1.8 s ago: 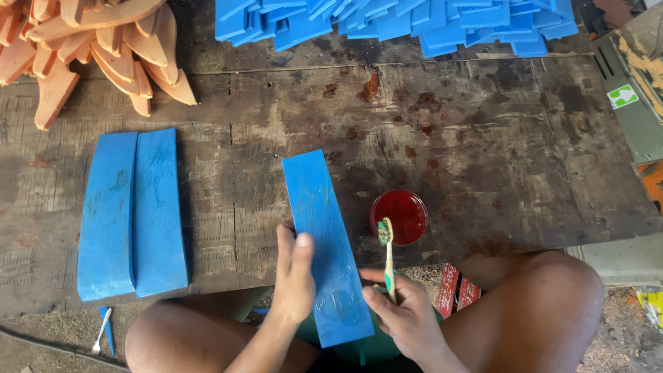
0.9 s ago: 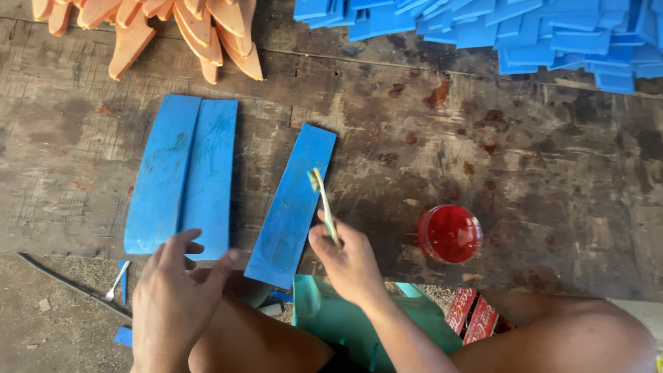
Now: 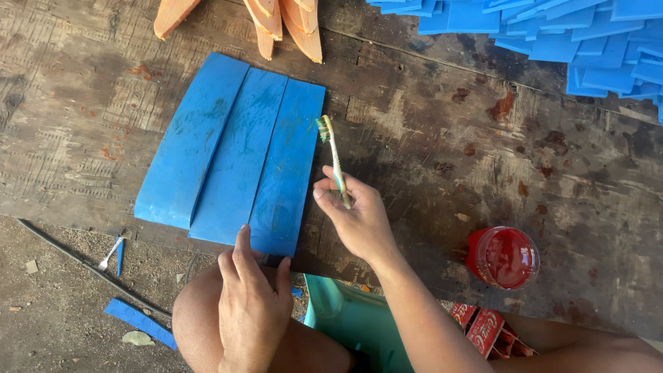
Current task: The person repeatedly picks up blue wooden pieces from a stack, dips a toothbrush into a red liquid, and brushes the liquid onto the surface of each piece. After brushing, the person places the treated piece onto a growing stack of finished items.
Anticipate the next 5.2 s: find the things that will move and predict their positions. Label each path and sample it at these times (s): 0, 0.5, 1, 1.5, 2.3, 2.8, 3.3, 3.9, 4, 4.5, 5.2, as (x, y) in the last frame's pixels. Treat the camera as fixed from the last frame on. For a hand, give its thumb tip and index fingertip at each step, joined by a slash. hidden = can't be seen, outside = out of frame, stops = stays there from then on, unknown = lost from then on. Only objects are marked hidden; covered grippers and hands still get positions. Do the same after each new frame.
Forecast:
toothbrush: (336, 161) (317, 172) (319, 167) (315, 167) outside outside (625, 257) (538, 298) (570, 288) (646, 323) (521, 328)
blue rectangular strip: hidden hidden hidden hidden hidden hidden (507, 271) (456, 215) (457, 217) (461, 219) (457, 216)
left hand: (285, 262)/(238, 229) (274, 274)/(244, 247) (166, 205)/(104, 170) (183, 218)/(97, 183) (368, 242)/(385, 228) (417, 226)/(414, 233) (495, 306)/(491, 255) (432, 241)/(444, 208) (433, 243)/(446, 210) (438, 246)/(447, 214) (439, 237)/(445, 208)
right hand: (315, 192)/(318, 180) (307, 205)/(310, 169) (307, 199)/(312, 164) (304, 201)/(305, 169) outside outside (609, 286)/(644, 259) (569, 336)/(551, 288) (585, 328)/(578, 285) (636, 353)/(657, 328) (560, 368)/(533, 345)

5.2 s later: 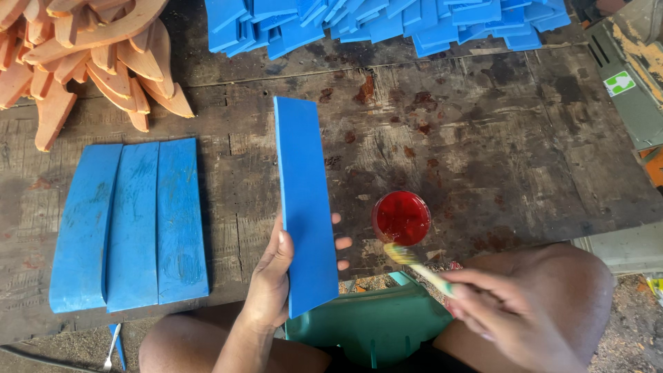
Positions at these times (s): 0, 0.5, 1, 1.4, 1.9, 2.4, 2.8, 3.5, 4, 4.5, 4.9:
toothbrush: (430, 276) (406, 246) (365, 281) (377, 280) (419, 214) (372, 262) (352, 288) (347, 300) (362, 309) (359, 289) (365, 278)
blue rectangular strip: (307, 205) (338, 227) (348, 235) (347, 232) (352, 243) (349, 235) (342, 231) (317, 225) (286, 222) (247, 223) (240, 221)
left hand: (282, 230)/(306, 201) (269, 240)/(332, 214) (268, 251)/(343, 220) (266, 256)/(337, 220) (270, 262)/(352, 227) (268, 244)/(346, 227) (256, 242)/(341, 228) (251, 233)/(336, 227) (223, 242)/(309, 218) (198, 256)/(287, 214) (195, 267)/(277, 215)
right hand: (465, 298)/(446, 286) (426, 271)/(417, 245) (390, 290)/(373, 273) (402, 289)/(381, 274) (434, 232)/(426, 208) (392, 276)/(376, 257) (381, 298)/(361, 279) (374, 310)/(354, 297) (380, 325)/(359, 311) (378, 310)/(366, 286) (380, 299)/(371, 273)

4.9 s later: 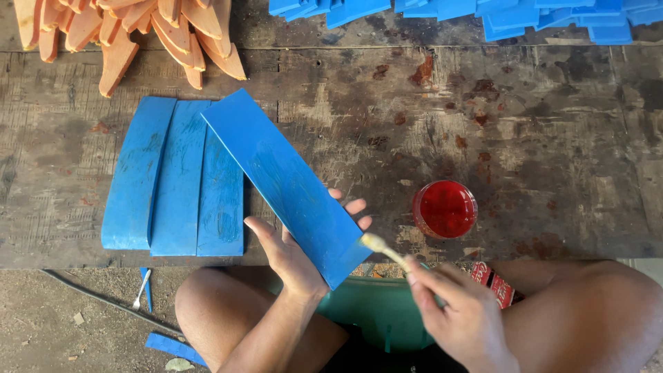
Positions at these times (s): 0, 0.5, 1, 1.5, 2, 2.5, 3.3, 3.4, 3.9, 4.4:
toothbrush: (402, 262) (411, 249) (412, 236) (389, 259) (397, 248) (407, 263) (457, 200) (434, 225) (419, 246) (435, 243)
blue rectangular strip: (287, 186) (331, 191) (346, 193) (355, 195) (369, 204) (371, 213) (383, 229) (378, 226) (388, 232) (384, 227)
left hand: (241, 224)/(323, 186) (268, 213)/(355, 192) (277, 209)/(368, 197) (280, 209)/(371, 197) (294, 225)/(372, 199) (288, 230)/(371, 205) (301, 239)/(384, 209) (297, 237)/(378, 207) (313, 256)/(385, 218) (305, 242)/(386, 214)
right hand: (414, 286)/(409, 259) (425, 271)/(419, 243) (432, 258)/(420, 234) (409, 277)/(392, 255) (416, 267)/(404, 241) (425, 280)/(401, 259) (475, 225)/(465, 198) (451, 251)/(440, 222) (443, 265)/(418, 241) (452, 260)/(438, 243)

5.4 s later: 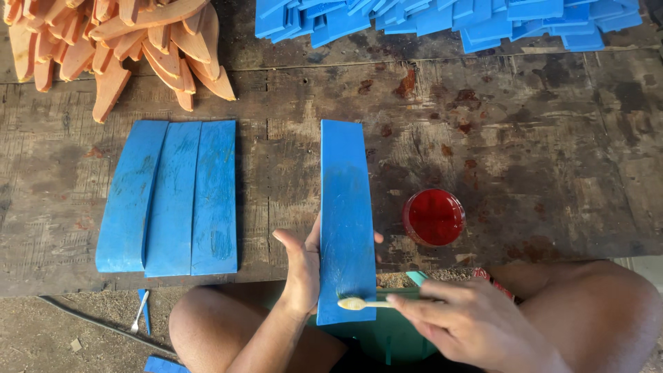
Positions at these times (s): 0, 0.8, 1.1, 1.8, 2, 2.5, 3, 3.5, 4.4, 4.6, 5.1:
toothbrush: (383, 305) (423, 246) (417, 256) (375, 300) (393, 270) (364, 310) (462, 222) (482, 233) (524, 230) (416, 243) (435, 238)
blue rectangular strip: (346, 220) (354, 217) (342, 211) (347, 213) (345, 212) (335, 211) (317, 196) (333, 216) (361, 240) (379, 260) (388, 269)
left hand: (275, 234)/(352, 203) (286, 236)/(364, 220) (277, 238)/(358, 215) (279, 223)/(354, 218) (280, 220)/(364, 221) (273, 221)/(356, 222) (250, 229)/(343, 200) (259, 229)/(332, 189) (296, 230)/(349, 194) (315, 245)/(377, 209) (322, 265)/(390, 224)
right hand: (408, 312)/(386, 290) (441, 265)/(427, 241) (442, 279)/(430, 253) (399, 310)/(381, 290) (413, 285)/(397, 265) (394, 321)/(373, 301) (477, 239)/(474, 216) (494, 257)/(500, 233) (542, 257)/(536, 230) (439, 259)/(430, 236) (456, 254)/(444, 230)

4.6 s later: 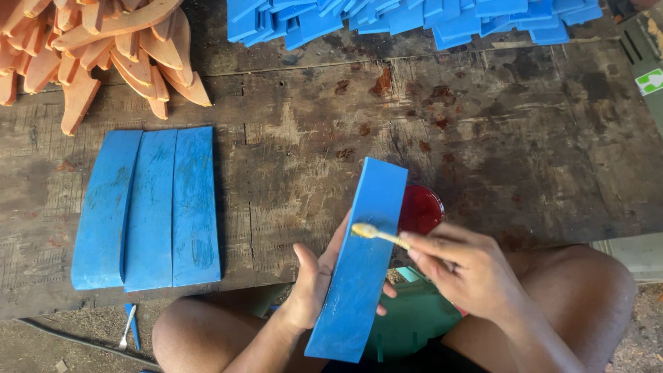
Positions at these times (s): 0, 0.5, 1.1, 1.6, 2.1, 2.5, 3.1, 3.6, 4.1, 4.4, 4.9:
toothbrush: (396, 240) (413, 234) (457, 194) (465, 209) (465, 213) (464, 222) (441, 248) (410, 278) (418, 273) (455, 215) (443, 224)
blue rectangular strip: (358, 259) (367, 267) (372, 269) (371, 268) (375, 267) (376, 267) (370, 267) (364, 264) (369, 266) (374, 273) (380, 277)
left hand: (292, 249)/(356, 208) (299, 268)/(370, 222) (301, 273)/(372, 225) (297, 273)/(367, 222) (307, 282)/(369, 226) (311, 283)/(365, 227) (296, 279)/(358, 225) (290, 274)/(350, 221) (294, 271)/(353, 222) (301, 287)/(367, 230) (312, 294)/(377, 236)
right hand: (419, 254)/(409, 232) (434, 248)/(421, 226) (468, 220)/(466, 197) (481, 235)/(480, 208) (474, 241)/(470, 216) (472, 246)/(474, 217) (463, 272)/(452, 247) (437, 290)/(424, 271) (449, 286)/(437, 256) (476, 238)/(474, 210) (460, 254)/(460, 224)

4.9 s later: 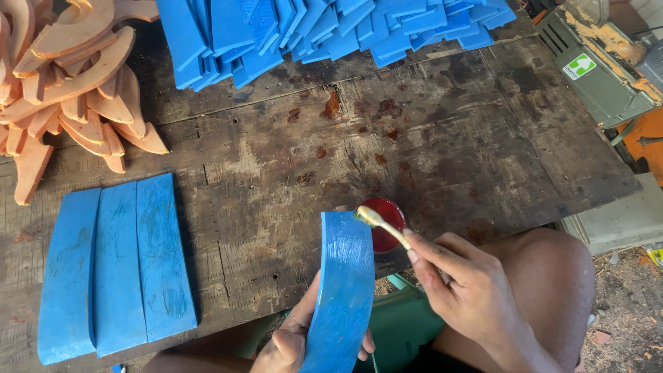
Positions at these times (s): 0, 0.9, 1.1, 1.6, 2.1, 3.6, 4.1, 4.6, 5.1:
toothbrush: (396, 234) (394, 241) (384, 281) (391, 287) (390, 241) (381, 186) (380, 200) (373, 194) (370, 237)
blue rectangular strip: (343, 296) (343, 296) (332, 291) (328, 289) (343, 296) (333, 246) (341, 244) (336, 251) (338, 258)
left hand: (271, 329)/(340, 255) (266, 320)/(335, 253) (253, 309)/(319, 246) (245, 301)/(312, 241) (261, 317)/(334, 249) (264, 272)/(319, 218) (286, 251)/(345, 221) (299, 250)/(362, 251) (298, 249)/(364, 252)
right hand: (416, 260)/(411, 231) (418, 268)/(410, 241) (418, 291)/(395, 268) (423, 296)/(400, 279) (412, 266)/(397, 245) (404, 195)/(386, 173) (403, 215)/(389, 192) (390, 205)/(377, 187) (394, 237)/(375, 224)

